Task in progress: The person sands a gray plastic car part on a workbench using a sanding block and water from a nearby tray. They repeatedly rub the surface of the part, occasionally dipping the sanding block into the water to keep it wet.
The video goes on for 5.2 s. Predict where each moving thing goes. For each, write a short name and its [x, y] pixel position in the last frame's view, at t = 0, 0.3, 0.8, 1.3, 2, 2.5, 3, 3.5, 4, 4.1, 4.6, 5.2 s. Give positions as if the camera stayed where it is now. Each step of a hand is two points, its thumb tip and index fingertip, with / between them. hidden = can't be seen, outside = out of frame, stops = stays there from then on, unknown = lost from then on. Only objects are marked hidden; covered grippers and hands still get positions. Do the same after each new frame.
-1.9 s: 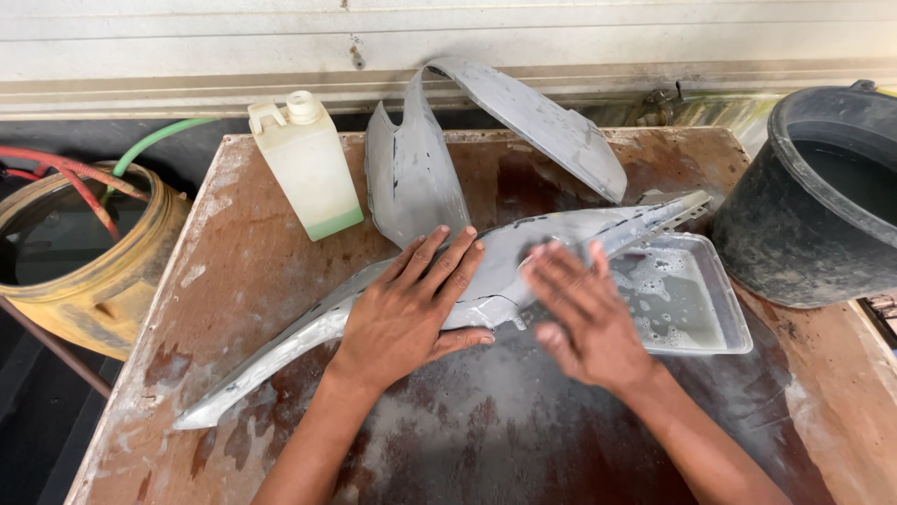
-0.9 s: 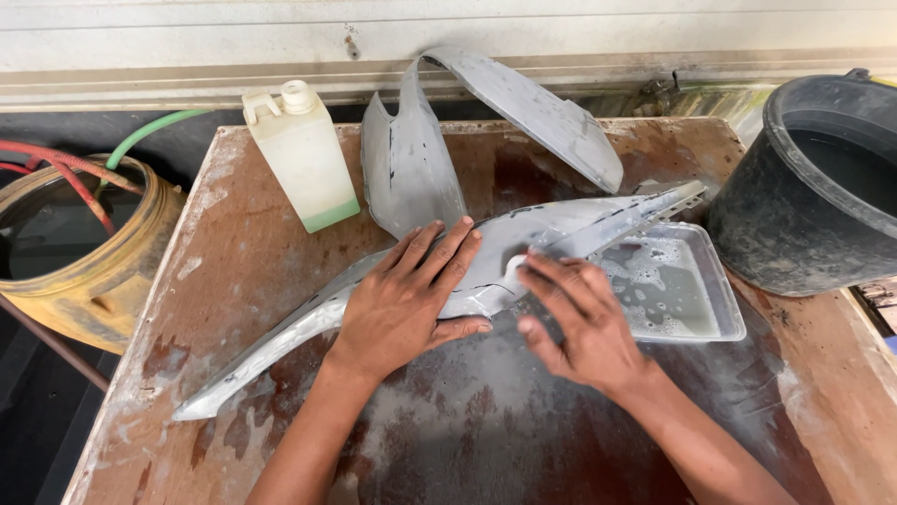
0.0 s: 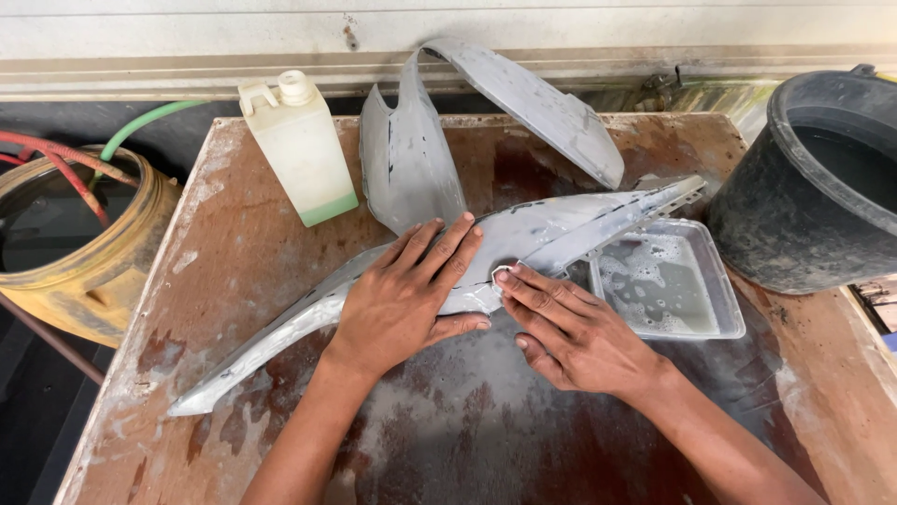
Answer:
small folded sandpaper piece: [505, 276] [524, 240] [540, 226] [541, 228] [532, 230] [535, 235] [505, 267] [542, 246] [511, 276] [542, 251] [502, 280] [544, 248]
right hand: [519, 336]/[504, 294] [525, 305]/[518, 259] [558, 271]/[564, 233] [548, 265]/[549, 257] [508, 293]/[516, 234] [516, 314]/[516, 238] [512, 322]/[498, 284] [540, 293]/[527, 261] [516, 330]/[501, 295] [544, 300]/[529, 268] [505, 338]/[489, 303] [541, 299]/[527, 264]

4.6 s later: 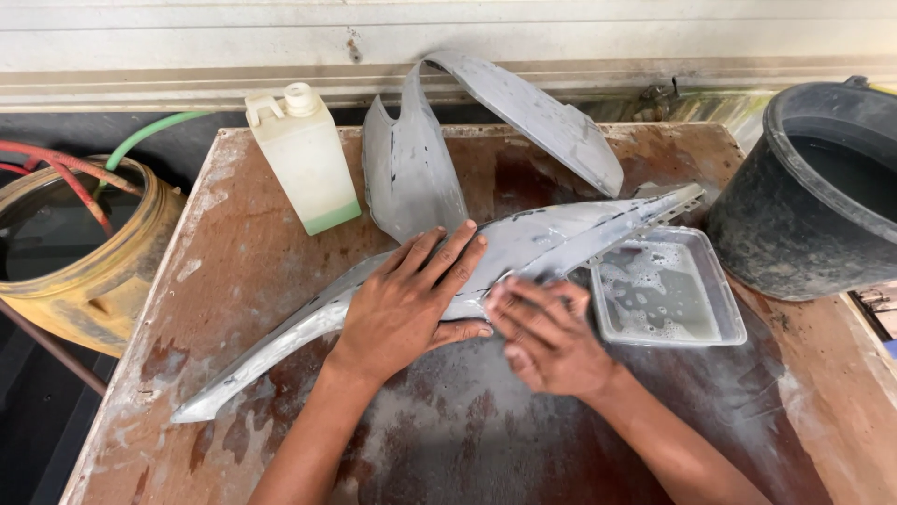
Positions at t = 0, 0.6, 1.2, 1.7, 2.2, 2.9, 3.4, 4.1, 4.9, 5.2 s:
small folded sandpaper piece: [500, 288] [542, 256] [526, 250] [492, 269] [523, 248] [526, 249] [495, 277] [508, 262] [547, 233] [531, 250]
right hand: [504, 345]/[488, 310] [539, 306]/[525, 272] [541, 311]/[517, 266] [504, 344]/[485, 283] [536, 308]/[518, 270] [541, 295]/[521, 272] [518, 326]/[494, 303] [528, 309]/[504, 290] [559, 273]/[537, 248] [549, 305]/[520, 274]

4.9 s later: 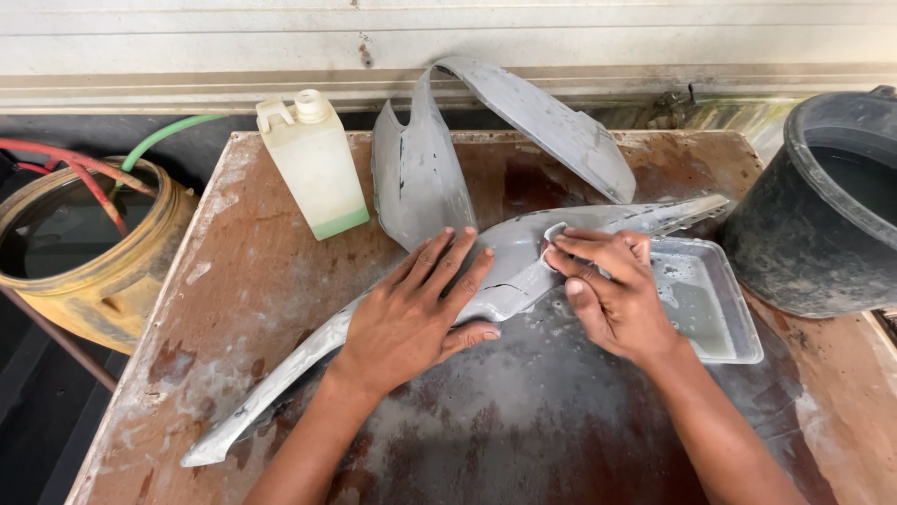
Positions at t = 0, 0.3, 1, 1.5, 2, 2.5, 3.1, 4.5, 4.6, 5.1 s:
long gray plastic body panel: [465, 282] [467, 289] [470, 300] [464, 303] stops
small folded sandpaper piece: [555, 238] [539, 256] [668, 277] [662, 269] [579, 242] hidden hidden [578, 251] [522, 292] [544, 263]
left hand: [499, 333]/[486, 249] [509, 345]/[469, 243] [501, 350]/[475, 262] [507, 359]/[469, 258] [488, 348]/[475, 252] [494, 345]/[475, 253] [506, 338]/[480, 252] stops
right hand: [568, 279]/[545, 254] [557, 314]/[527, 280] [679, 301]/[669, 274] [676, 292]/[661, 269] [559, 291]/[571, 238] [494, 356]/[500, 278] [542, 314]/[554, 242] [578, 292]/[569, 245] [519, 340]/[502, 299] [541, 327]/[528, 269]

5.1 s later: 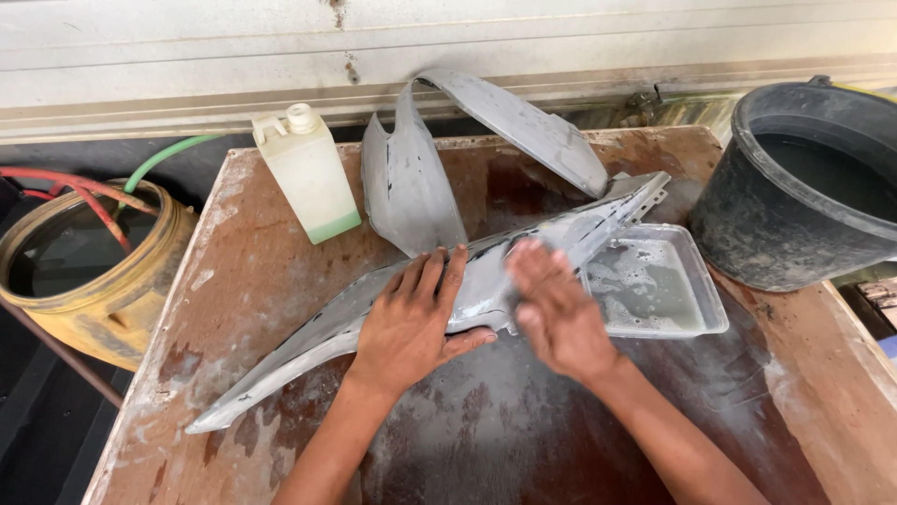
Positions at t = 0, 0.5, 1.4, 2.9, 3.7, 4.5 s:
small folded sandpaper piece: [521, 252] [506, 258] [476, 269] hidden hidden hidden
left hand: [488, 328]/[461, 244] [484, 333]/[461, 248] [469, 334]/[451, 252] [482, 328]/[455, 249] [469, 332]/[454, 247] [464, 340]/[453, 250]
right hand: [522, 310]/[508, 259] [510, 310]/[509, 241] [466, 350]/[461, 277] [532, 286]/[512, 240] [534, 277]/[520, 234] [537, 286]/[524, 241]

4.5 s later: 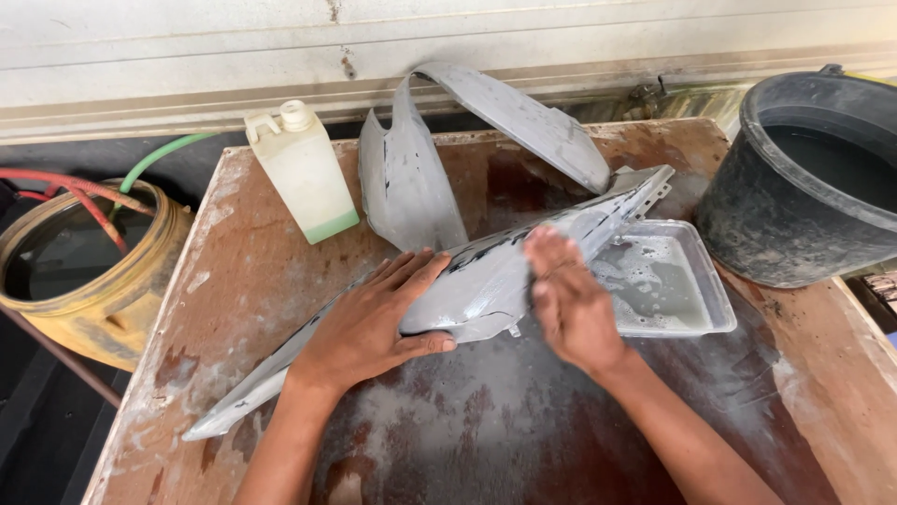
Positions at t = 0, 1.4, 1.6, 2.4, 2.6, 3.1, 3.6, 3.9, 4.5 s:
left hand: [457, 345]/[446, 252] [459, 349]/[447, 254] [459, 349]/[446, 252] [458, 348]/[446, 252] [458, 349]/[447, 254] [431, 298]/[441, 251] stops
right hand: [532, 288]/[519, 242] [503, 323]/[497, 254] [467, 383]/[451, 311] [486, 348]/[469, 287] [481, 352]/[469, 281] [475, 371]/[459, 307] [492, 331]/[486, 265] [470, 382]/[449, 324] [476, 351]/[468, 280]

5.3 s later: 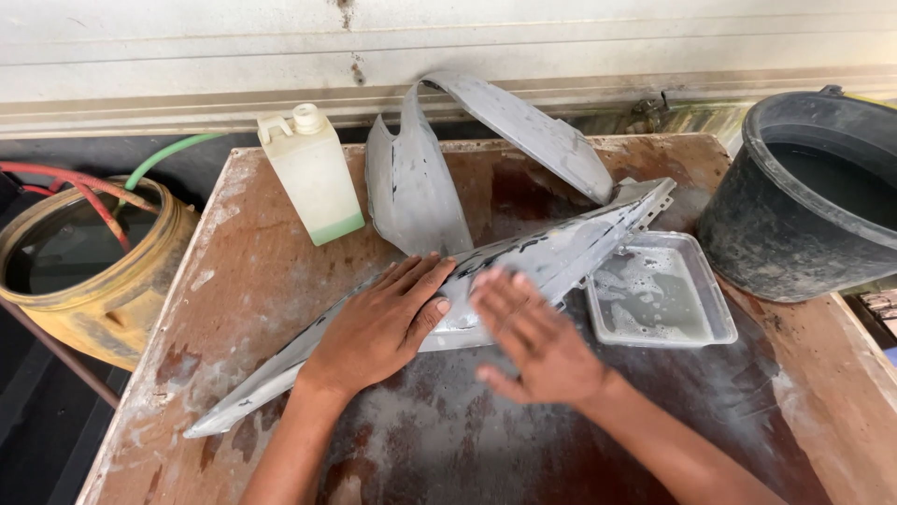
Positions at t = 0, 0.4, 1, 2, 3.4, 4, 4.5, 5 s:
right hand: [479, 363]/[474, 294] [472, 367]/[465, 301] [493, 337]/[489, 270] [470, 377]/[459, 316] [531, 302]/[517, 259] [491, 343]/[472, 306] [516, 302]/[501, 261] [502, 321]/[487, 281]

